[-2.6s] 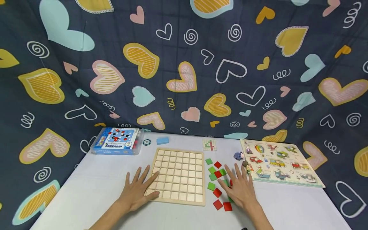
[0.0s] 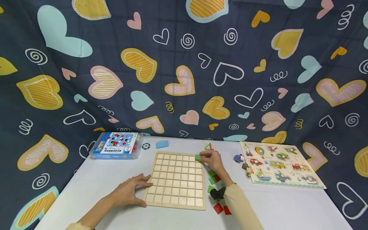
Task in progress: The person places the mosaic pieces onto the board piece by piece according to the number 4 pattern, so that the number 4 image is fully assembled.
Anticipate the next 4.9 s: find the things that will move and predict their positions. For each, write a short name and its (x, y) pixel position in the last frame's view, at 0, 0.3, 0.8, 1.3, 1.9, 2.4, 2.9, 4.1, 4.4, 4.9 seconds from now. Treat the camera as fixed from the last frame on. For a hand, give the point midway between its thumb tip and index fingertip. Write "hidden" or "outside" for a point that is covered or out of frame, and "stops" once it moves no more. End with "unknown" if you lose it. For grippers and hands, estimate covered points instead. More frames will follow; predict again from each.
green square mosaic tile: (198, 157) (191, 157) (187, 157) stops
lime green square mosaic tile: (222, 175) (222, 175) (222, 175) (222, 175) (222, 175) (222, 175) (223, 177) (194, 163) (186, 163) (180, 162)
right hand: (198, 157) (191, 157) (186, 157) (187, 157) (216, 169) (223, 175) (223, 177) (195, 164) (187, 164) (180, 163)

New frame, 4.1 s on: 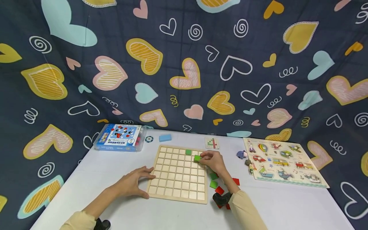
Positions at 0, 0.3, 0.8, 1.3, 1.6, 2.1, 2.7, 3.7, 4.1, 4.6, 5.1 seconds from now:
lime green square mosaic tile: (197, 158) (189, 158) (183, 157) stops
lime green square mosaic tile: (215, 168) (215, 168) (215, 168) (215, 168) (215, 168) (215, 168) (210, 167) (202, 161) (191, 161) (177, 162) (173, 162)
right hand: (198, 159) (190, 158) (183, 157) (184, 157) (200, 160) (220, 168) (210, 166) (202, 163) (191, 162) (176, 162) (174, 162)

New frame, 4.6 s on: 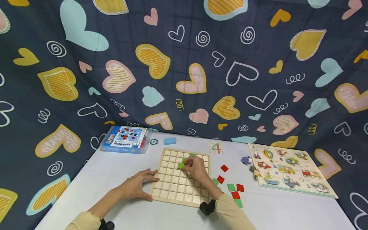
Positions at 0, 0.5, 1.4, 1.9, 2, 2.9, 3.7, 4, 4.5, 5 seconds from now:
green square mosaic tile: (231, 187) (231, 187) (231, 187) (231, 187) (231, 187) (231, 172) (220, 170) (205, 169) (186, 169) (175, 171)
right hand: (180, 166) (178, 165) (205, 169) (232, 186) (231, 187) (231, 171) (219, 170) (205, 169) (185, 169) (174, 171)

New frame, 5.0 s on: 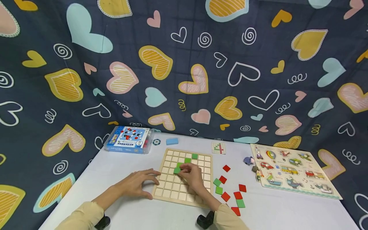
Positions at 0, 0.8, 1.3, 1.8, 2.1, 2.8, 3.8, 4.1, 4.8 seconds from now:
green square mosaic tile: (217, 182) (217, 182) (217, 182) (217, 182) (217, 182) (217, 182) (216, 179) (217, 178) (213, 175)
right hand: (176, 171) (172, 170) (172, 170) (183, 170) (208, 172) (218, 180) (217, 176) (217, 178) (214, 176)

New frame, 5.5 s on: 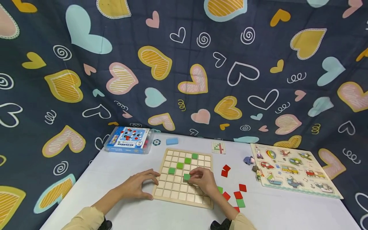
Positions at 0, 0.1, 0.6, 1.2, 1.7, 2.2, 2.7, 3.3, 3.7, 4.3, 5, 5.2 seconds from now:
green square mosaic tile: (187, 177) (181, 178) (174, 178) (171, 177) stops
green square mosaic tile: (240, 203) (240, 203) (240, 203) (240, 203) (240, 203) (240, 203) (240, 203) (241, 199) (227, 191) (202, 184) (184, 179) (182, 179)
right hand: (187, 178) (182, 179) (173, 179) (170, 178) (180, 177) (216, 188) (241, 202) (241, 198) (227, 192) (202, 184) (183, 180) (181, 180)

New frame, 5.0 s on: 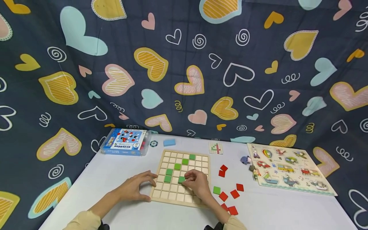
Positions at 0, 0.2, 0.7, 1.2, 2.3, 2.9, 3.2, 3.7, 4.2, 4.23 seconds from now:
lime green square mosaic tile: (217, 190) (217, 190) (217, 190) (217, 190) (216, 187) (214, 183) (206, 183) (191, 182) (184, 181) (184, 181)
right hand: (181, 181) (179, 181) (176, 180) (180, 179) (215, 187) (214, 183) (206, 183) (191, 182) (184, 181) (184, 181)

